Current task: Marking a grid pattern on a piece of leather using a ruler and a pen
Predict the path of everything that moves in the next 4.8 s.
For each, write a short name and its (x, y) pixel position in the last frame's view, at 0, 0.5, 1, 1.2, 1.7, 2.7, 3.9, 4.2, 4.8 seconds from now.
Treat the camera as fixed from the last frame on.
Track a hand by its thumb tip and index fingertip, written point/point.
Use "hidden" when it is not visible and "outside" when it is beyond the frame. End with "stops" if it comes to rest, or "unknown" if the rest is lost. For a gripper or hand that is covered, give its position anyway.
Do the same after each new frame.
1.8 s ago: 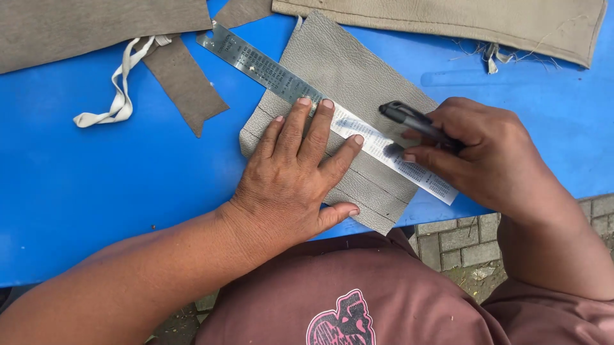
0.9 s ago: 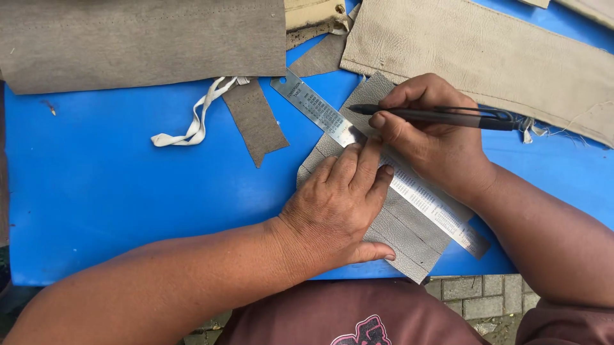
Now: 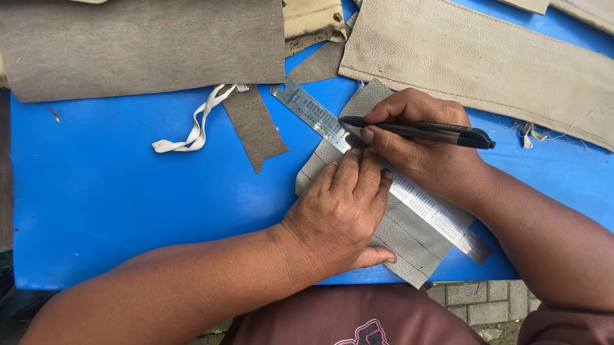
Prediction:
steel ruler: (379, 170) (379, 170) (380, 169) (380, 168) (381, 170) (379, 166) (386, 143) (389, 160) (381, 168)
black pen: (418, 132) (432, 137) (451, 141) (460, 142) (479, 168) (553, 250) (513, 239) (521, 262) (470, 249)
left hand: (392, 262)/(386, 169) (394, 261)/(385, 172) (391, 260)/(385, 171) (389, 260)/(384, 172) (388, 257)/(399, 173) (391, 256)/(401, 177) (384, 275)/(375, 226) (392, 291)/(369, 249) (390, 297)/(386, 212)
right hand: (368, 131)/(372, 120) (381, 137)/(384, 127) (393, 143)/(399, 144) (401, 150)/(406, 152) (423, 171)/(425, 169) (490, 232)/(491, 231) (472, 217)/(495, 210) (475, 243)/(494, 233) (447, 233)/(437, 226)

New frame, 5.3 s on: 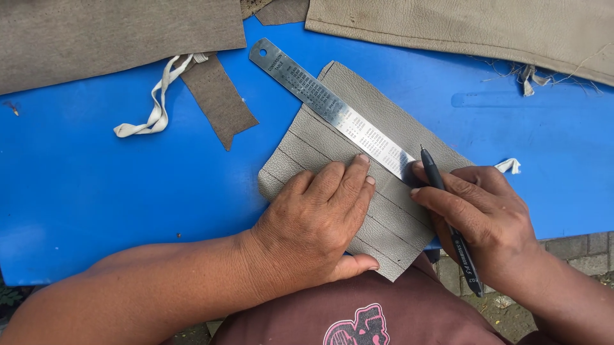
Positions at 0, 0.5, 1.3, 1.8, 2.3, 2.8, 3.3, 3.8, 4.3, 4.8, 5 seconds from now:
steel ruler: (361, 129) (355, 134) (368, 140) (374, 145) (372, 142) (369, 139) (370, 146) stops
black pen: (451, 220) (454, 220) (501, 212) (595, 191) (532, 216) (499, 217) (515, 118) (404, 92) (396, 102) (427, 117) (438, 125)
left hand: (375, 267)/(369, 181) (375, 266)/(369, 181) (382, 252)/(381, 158) (386, 255)/(386, 156) (387, 253)/(387, 158) (385, 247)/(387, 158) (384, 253)/(383, 158) (382, 249)/(379, 156) stops
right hand: (430, 209)/(419, 194) (430, 210)/(421, 194) (459, 190)/(448, 189) (566, 182)/(517, 152) (472, 192)/(473, 185) (454, 198)/(457, 188) (437, 111)/(427, 89) (350, 93)/(349, 79) (345, 100)/(343, 89) (370, 115)/(369, 109) (377, 125)/(379, 116)

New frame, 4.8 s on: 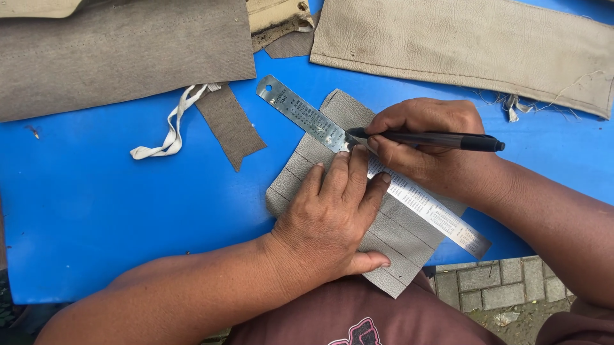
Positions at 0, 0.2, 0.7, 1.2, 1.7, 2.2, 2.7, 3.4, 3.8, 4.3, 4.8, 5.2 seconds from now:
steel ruler: (370, 166) (371, 167) (369, 163) (370, 163) (375, 161) (409, 118) (384, 137) (385, 139) (384, 139) (378, 136) stops
black pen: (426, 139) (437, 147) (507, 203) (561, 251) (500, 250) (576, 220) (516, 221) (505, 237) (505, 241) (488, 237) stops
left hand: (386, 265)/(382, 173) (384, 266)/(382, 173) (380, 264)/(385, 175) (382, 261)/(386, 177) (399, 259)/(391, 159) (379, 259)/(384, 203) (364, 213)/(359, 146) (366, 218)/(371, 141) (368, 217)/(371, 141) (368, 216)/(359, 136) stops
right hand: (374, 137)/(373, 132) (380, 146)/(382, 138) (444, 197)/(443, 188) (495, 234)/(493, 228) (463, 237)/(476, 228) (514, 211)/(564, 197) (471, 205)/(500, 207) (470, 221)/(474, 217) (480, 226)/(473, 222) (467, 217)/(459, 217) stops

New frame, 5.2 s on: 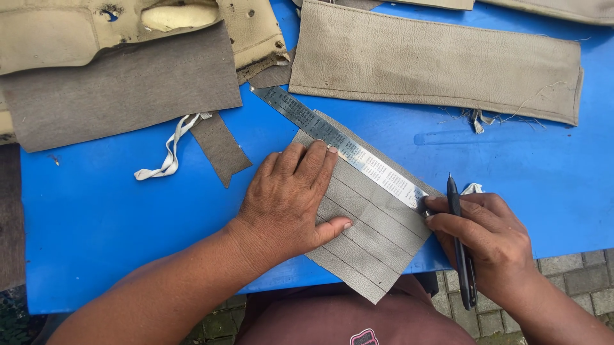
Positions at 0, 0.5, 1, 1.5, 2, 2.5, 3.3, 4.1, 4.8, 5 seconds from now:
steel ruler: (349, 151) (349, 151) (350, 152) (351, 155) (357, 162) (354, 162) (353, 160) (356, 158) (355, 154) (355, 151)
black pen: (460, 241) (462, 241) (463, 241) (458, 240) (443, 137) (378, 118) (416, 148) (527, 236) (472, 219) (481, 209)
left hand: (348, 227)/(332, 151) (351, 223)/(333, 152) (351, 225)/(339, 154) (368, 246)/(352, 160) (366, 248)/(351, 163) (364, 246)/(348, 161) (361, 246)/(348, 162) (362, 238)/(355, 163) (313, 183)/(291, 159) (313, 183)/(296, 134)
right hand: (439, 223)/(432, 223) (440, 221)/(433, 220) (439, 222)/(434, 221) (438, 226)/(432, 219) (386, 135)/(392, 121) (336, 120)/(335, 111) (368, 149)/(366, 142) (470, 222)/(467, 213) (439, 218)/(448, 199) (449, 209)/(458, 191)

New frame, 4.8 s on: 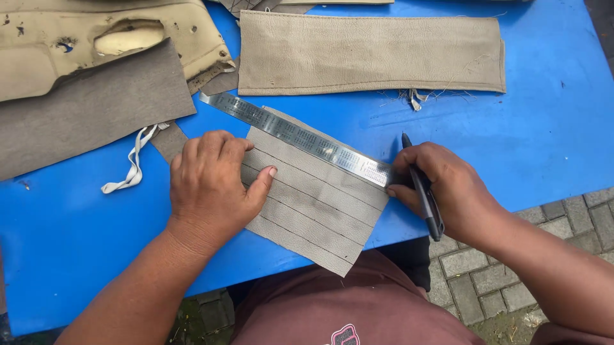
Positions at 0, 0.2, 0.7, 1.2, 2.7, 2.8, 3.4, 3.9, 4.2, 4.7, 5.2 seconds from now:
steel ruler: (309, 142) (310, 140) (319, 124) (286, 46) (270, 56) (272, 58) (278, 47) (284, 119) (292, 134) (295, 140) (299, 139)
black pen: (421, 187) (429, 176) (431, 174) (381, 104) (346, 114) (345, 114) (366, 93) (369, 202) (374, 218) (381, 212) (378, 218)
gray leather piece with ruled lines: (307, 190) (307, 190) (298, 201) (295, 203) (266, 207) (269, 207) (272, 204) (277, 204) stops
left hand: (271, 172)/(246, 152) (274, 174)/(249, 129) (244, 174)/(260, 145) (251, 176)/(263, 134) (300, 231)/(306, 177) (306, 239)/(313, 177) (297, 225)/(295, 172) (300, 223)/(296, 169) (301, 222)/(296, 159) (307, 222)/(301, 153) (309, 222)/(305, 152)
right hand: (394, 191)/(398, 171) (402, 181)/(406, 163) (421, 156)/(413, 151) (332, 119)/(368, 82) (332, 127)/(337, 100) (335, 123)/(334, 99) (350, 106)/(348, 77) (350, 185)/(350, 177) (358, 201)/(357, 193) (368, 198)/(360, 190) (379, 196)/(357, 193)

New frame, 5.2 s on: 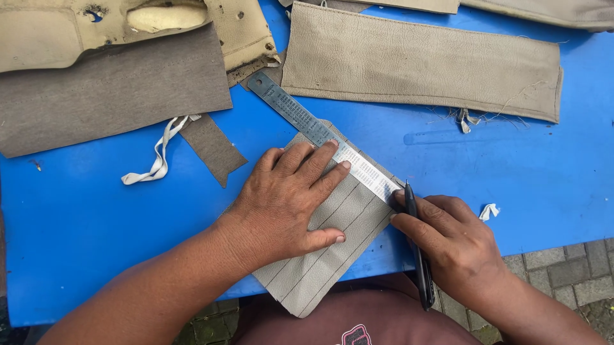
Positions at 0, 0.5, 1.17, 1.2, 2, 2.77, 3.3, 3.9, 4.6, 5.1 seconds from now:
steel ruler: (340, 151) (341, 152) (350, 158) (350, 158) (350, 161) (352, 163) (351, 160) (352, 161) (401, 97) (339, 159)
black pen: (418, 246) (419, 241) (497, 146) (485, 139) (384, 118) (405, 134) (451, 172) (521, 202) (533, 195) (439, 239)
left hand: (340, 240)/(346, 167) (340, 241)/(346, 167) (340, 244)/(348, 166) (340, 245)/(347, 166) (341, 244)/(345, 166) (341, 243)/(347, 166) (340, 244)/(348, 165) (338, 243)/(349, 167) (352, 267)/(344, 185) (349, 289)/(346, 206)
right hand: (421, 224)/(397, 216) (422, 220)/(400, 214) (425, 151)/(425, 138) (416, 144)/(417, 131) (339, 124)/(338, 117) (358, 140)/(353, 138) (399, 172)/(397, 171) (455, 184)/(444, 174) (468, 176)/(486, 165) (416, 220)/(405, 203)

